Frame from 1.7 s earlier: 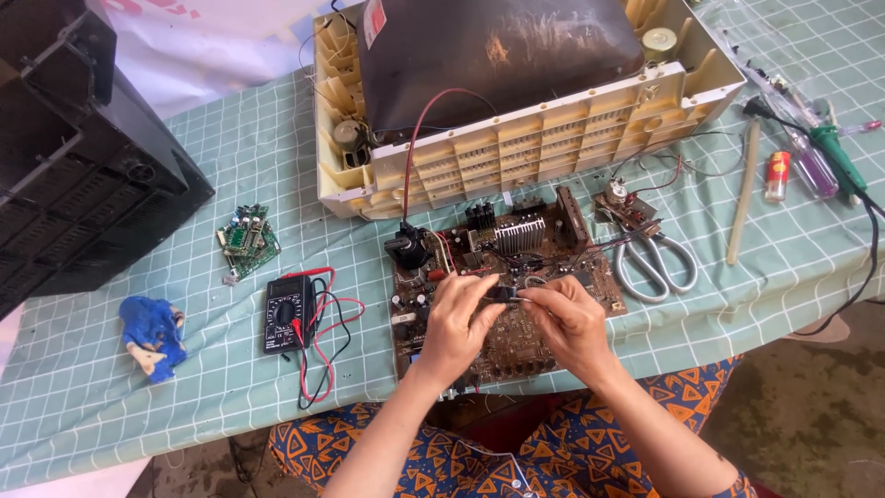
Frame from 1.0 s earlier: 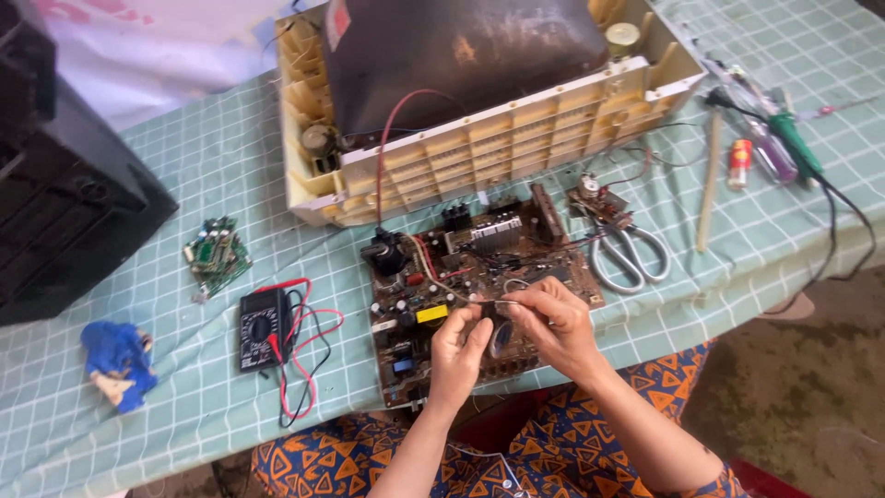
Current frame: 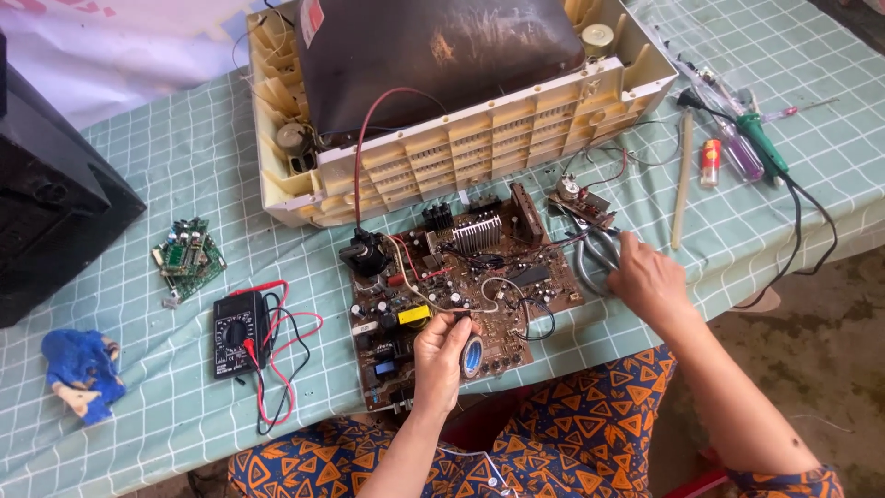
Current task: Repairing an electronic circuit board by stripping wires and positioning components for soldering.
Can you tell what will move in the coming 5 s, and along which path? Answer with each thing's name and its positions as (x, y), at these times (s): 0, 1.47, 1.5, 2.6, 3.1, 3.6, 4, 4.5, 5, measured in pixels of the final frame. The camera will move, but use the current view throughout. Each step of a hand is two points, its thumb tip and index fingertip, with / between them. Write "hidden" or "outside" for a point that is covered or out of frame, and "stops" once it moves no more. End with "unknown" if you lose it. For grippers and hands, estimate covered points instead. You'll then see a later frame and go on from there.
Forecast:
black electrical tape roll: (472, 356) (473, 372) (473, 373) (454, 377) stops
grey-handled scissors: (592, 246) (640, 321) (640, 323) (540, 366) (536, 362) (538, 362) (533, 362) stops
left hand: (466, 323)/(471, 322) (465, 340)/(464, 341) (465, 340)/(462, 343) (451, 350)/(452, 347) (452, 351)/(451, 352) (451, 351)/(450, 354) (449, 350)/(448, 356) (452, 351)/(451, 354) (456, 349)/(457, 353)
right hand: (623, 269)/(631, 243) (673, 357)/(662, 310) (674, 359)/(660, 311) (568, 415)/(530, 350) (545, 408)/(529, 350) (547, 412)/(528, 342) (537, 404)/(524, 347) (536, 403)/(521, 347) (529, 397)/(513, 341)

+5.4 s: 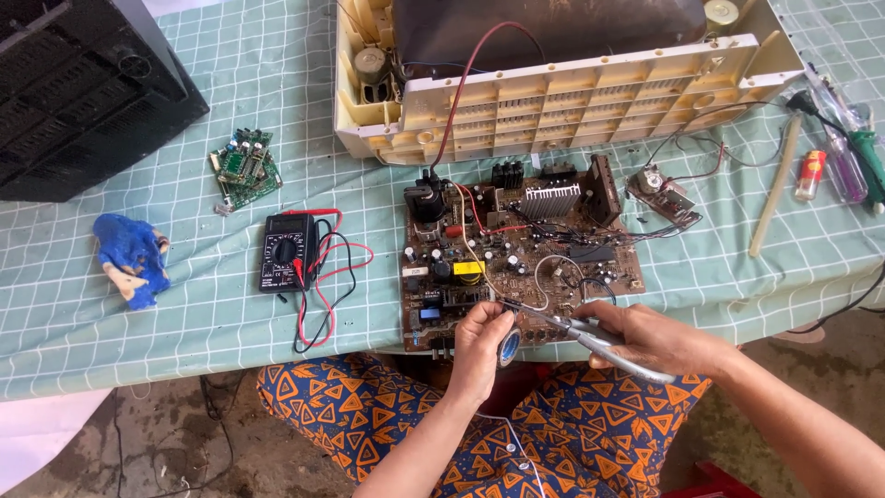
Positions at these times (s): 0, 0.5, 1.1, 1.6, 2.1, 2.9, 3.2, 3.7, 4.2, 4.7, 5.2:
black electrical tape roll: (507, 346) (509, 352) (526, 345) (548, 318) (532, 299) (563, 282) (571, 284) (731, 202) (760, 192) stops
grey-handled scissors: (595, 342) (631, 358) (751, 228) stops
white wire: (541, 286) (541, 286) (541, 286) (541, 286) (541, 286) (541, 286) (541, 286) (541, 286) (541, 286) (544, 238) (533, 252)
left hand: (512, 317)/(513, 320) (511, 324)/(512, 324) (521, 316)/(524, 315) (541, 300)/(545, 292) (533, 306)/(531, 303) (539, 300)/(535, 301) (543, 301)/(531, 293) (524, 286)/(521, 276) (554, 235)/(555, 214) (546, 242)/(550, 227) (546, 257)/(549, 240)
right hand: (586, 360)/(570, 319) (613, 381)/(607, 351) (735, 245)/(759, 224) (604, 299)/(601, 283) (535, 325)/(535, 313) (550, 311)/(562, 300) (555, 313)/(565, 301) (715, 225)/(732, 214) (658, 226)/(661, 207) (584, 237)/(580, 228) (562, 249)/(564, 241)

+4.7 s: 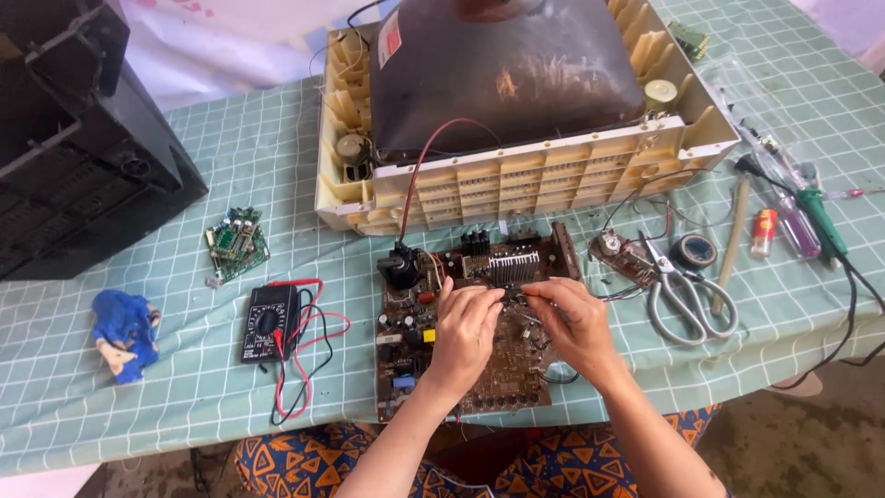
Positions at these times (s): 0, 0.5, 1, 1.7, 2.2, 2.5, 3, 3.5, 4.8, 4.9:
white wire: (513, 295) (498, 311) (497, 318) (502, 323) (498, 331) (497, 331) (498, 332) (500, 333) (463, 351) (468, 347)
left hand: (500, 304)/(502, 290) (498, 319)/(500, 303) (496, 315)/(493, 307) (493, 323)/(489, 316) (500, 334)/(492, 329) (499, 334)/(492, 330) (498, 334)/(495, 328) (497, 338)/(496, 329) (426, 344)/(427, 335) (422, 345)/(424, 334)
right hand: (532, 299)/(527, 291) (512, 311)/(512, 304) (504, 318)/(506, 312) (512, 317)/(510, 298) (506, 333)/(503, 336) (505, 333)/(501, 328) (507, 331)/(502, 327) (507, 337)/(506, 333) (497, 356)/(499, 350) (509, 346)/(510, 340)

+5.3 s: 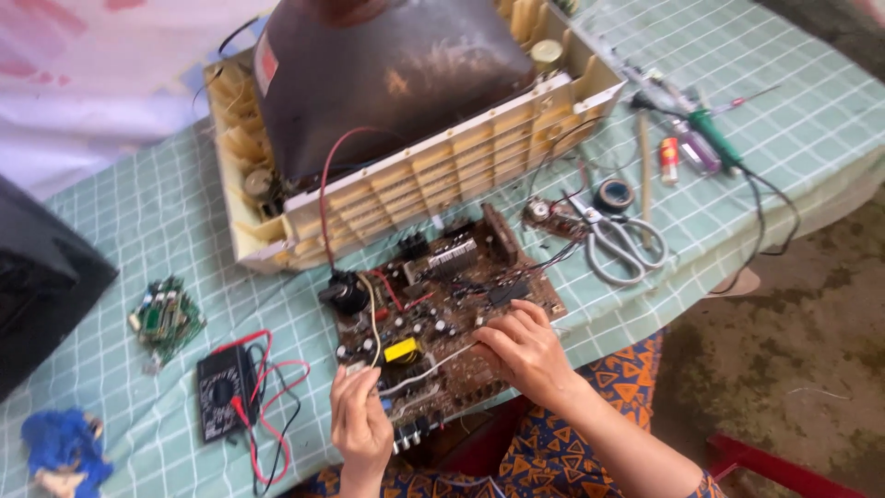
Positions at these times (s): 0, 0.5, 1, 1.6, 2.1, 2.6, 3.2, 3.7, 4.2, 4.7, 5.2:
red lighter: (669, 158) (669, 158) (669, 158) (669, 158) (669, 158) (669, 158) (669, 158) (669, 158) (666, 156) (671, 157) (553, 293)
white wire: (430, 369) (429, 337) (439, 350) (439, 324) (438, 335) (442, 330) (432, 324) (423, 320) (458, 316) stops
left hand: (373, 386)/(374, 375) (379, 391)/(380, 380) (422, 361)/(424, 355) (431, 352)/(427, 337) (427, 339)/(426, 326) (429, 339)/(434, 326) (425, 333)/(422, 326) (417, 336)/(416, 332) (413, 339)/(411, 331) (409, 337)/(405, 328) (396, 339)/(397, 333)
right hand: (474, 342)/(479, 332) (473, 362)/(479, 350) (444, 389)/(440, 356) (447, 342)/(439, 334) (457, 333)/(463, 333) (456, 326)/(453, 323) (432, 328)/(435, 323) (427, 323)/(425, 310) (658, 163)/(672, 142) (666, 174)/(666, 167) (546, 306)/(526, 294)

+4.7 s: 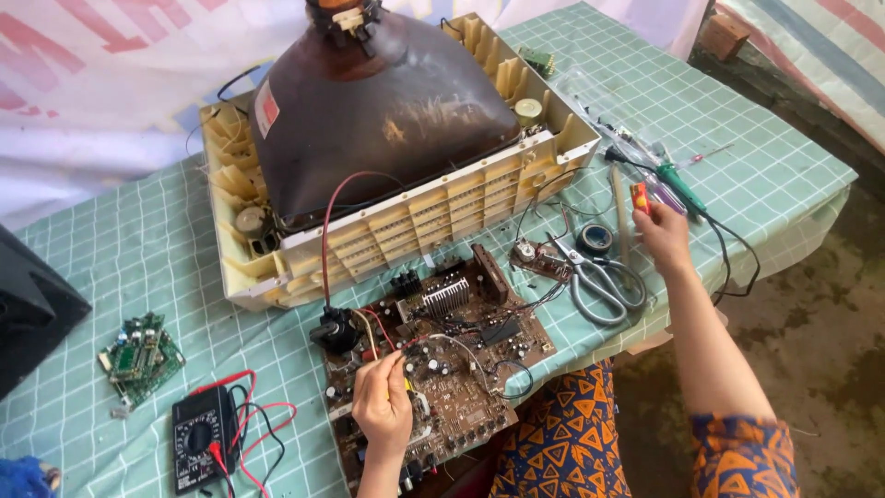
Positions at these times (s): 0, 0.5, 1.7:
red lighter: (640, 199) (538, 319) (449, 356)
right hand: (636, 214)/(636, 207) (533, 331)/(514, 320) (445, 370)/(431, 361)

